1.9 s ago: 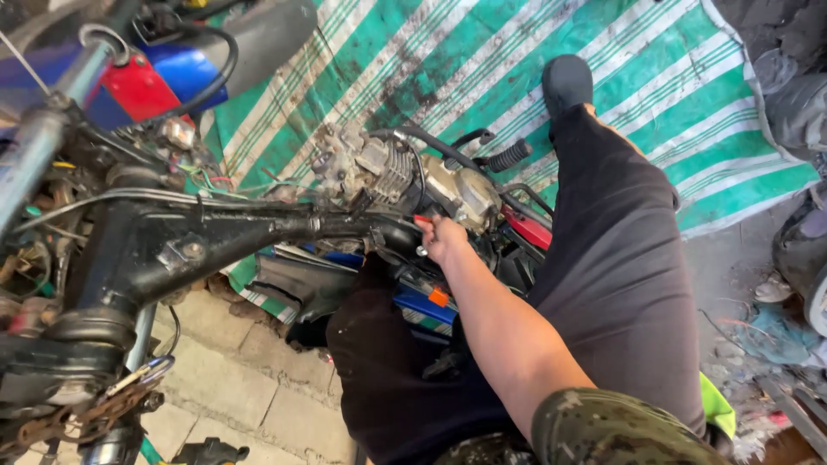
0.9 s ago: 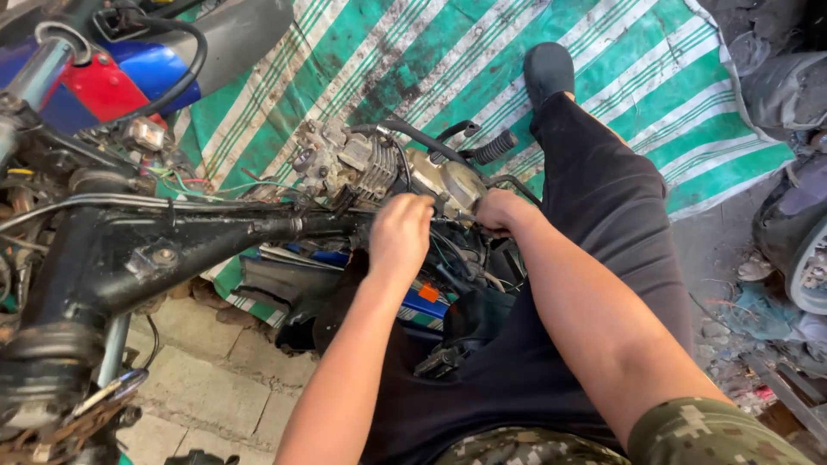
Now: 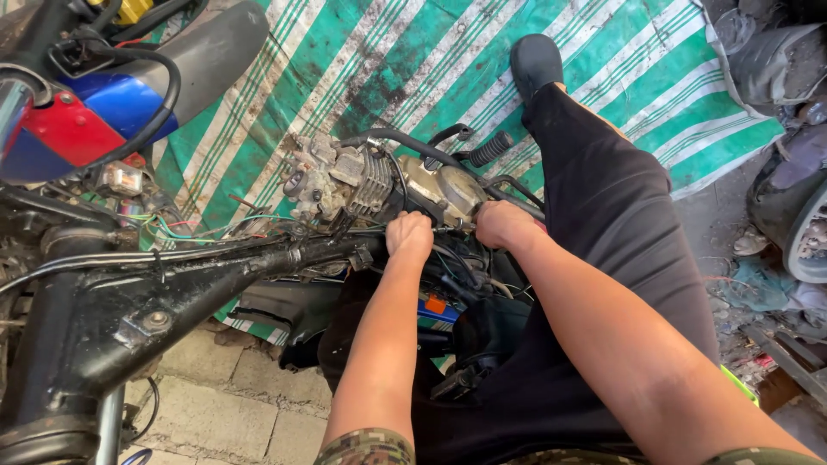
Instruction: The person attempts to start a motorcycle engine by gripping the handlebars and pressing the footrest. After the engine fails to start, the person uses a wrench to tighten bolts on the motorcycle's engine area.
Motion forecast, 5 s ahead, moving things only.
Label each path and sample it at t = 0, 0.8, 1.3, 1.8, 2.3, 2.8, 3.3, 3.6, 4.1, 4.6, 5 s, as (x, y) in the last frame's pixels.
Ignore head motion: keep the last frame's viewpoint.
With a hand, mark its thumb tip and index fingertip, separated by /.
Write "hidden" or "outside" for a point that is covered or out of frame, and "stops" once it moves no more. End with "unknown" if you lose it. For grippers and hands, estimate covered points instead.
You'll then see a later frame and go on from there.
silver combination wrench: hidden hidden (452, 242) (442, 253) (441, 253) (443, 251) (453, 246) (465, 249) (526, 183) (509, 181) (512, 182)
left hand: (419, 229)/(420, 236) (424, 227)/(424, 232) (423, 227)/(427, 229) (418, 231)/(420, 234) (420, 235)/(422, 240) (429, 236)/(421, 244) (433, 227)/(429, 235) (426, 220)/(425, 223) (428, 212)/(428, 220) (429, 211)/(430, 219) (429, 208)/(429, 204)
right hand: (479, 222)/(483, 225) (470, 237)/(468, 240) (460, 261)/(461, 273) (442, 263)/(450, 261) (442, 261)/(443, 250) (441, 260)/(441, 253) (453, 256)/(454, 256) (485, 273)/(486, 279) (522, 191)/(511, 175) (506, 192)/(496, 179) (507, 192)/(498, 189)

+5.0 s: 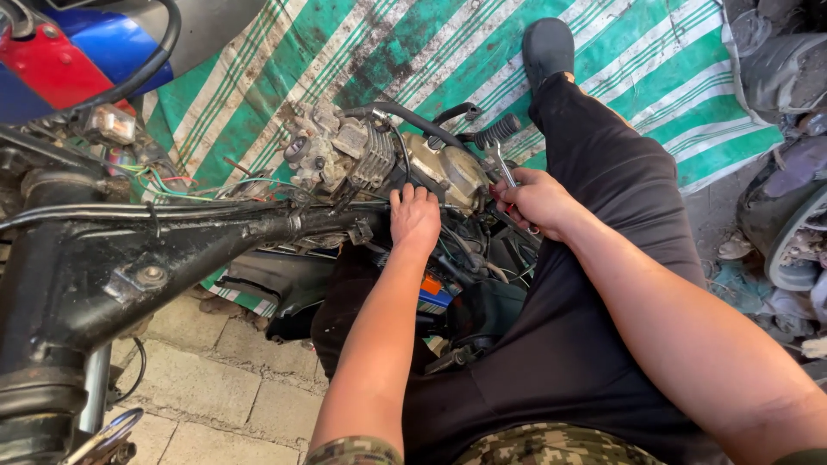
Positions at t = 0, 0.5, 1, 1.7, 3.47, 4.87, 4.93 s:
silver combination wrench: (512, 183) (500, 168) (484, 167) (493, 172) (498, 144) (501, 175) (503, 173)
left hand: (428, 205)/(429, 201) (386, 309)/(378, 295) (228, 425)/outside (221, 434)/outside (227, 442)/outside (266, 457)/outside (267, 457)/outside
right hand: (506, 193)/(498, 190) (497, 185)/(491, 178) (501, 186)/(484, 179) (515, 184)/(509, 180) (493, 170)/(496, 178) (485, 178)/(482, 184) (480, 179)/(479, 184)

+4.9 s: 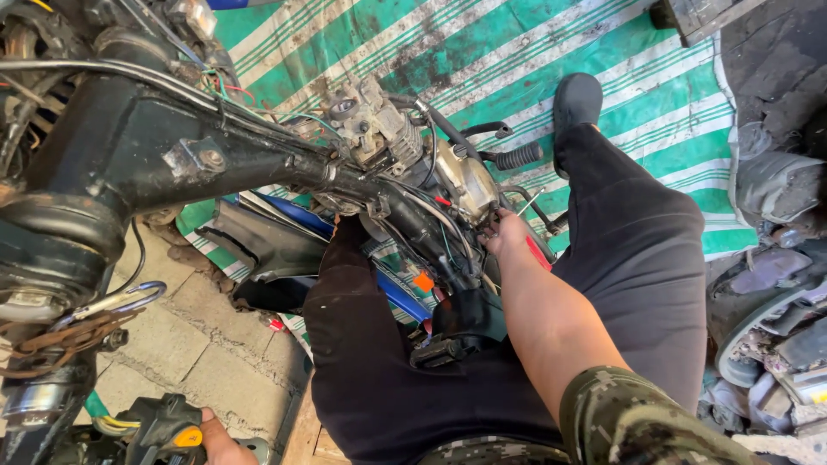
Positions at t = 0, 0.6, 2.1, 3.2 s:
left hand: (208, 407)/(208, 419) (205, 407)/(193, 439) (208, 415)/(198, 438) (210, 421)/(200, 444)

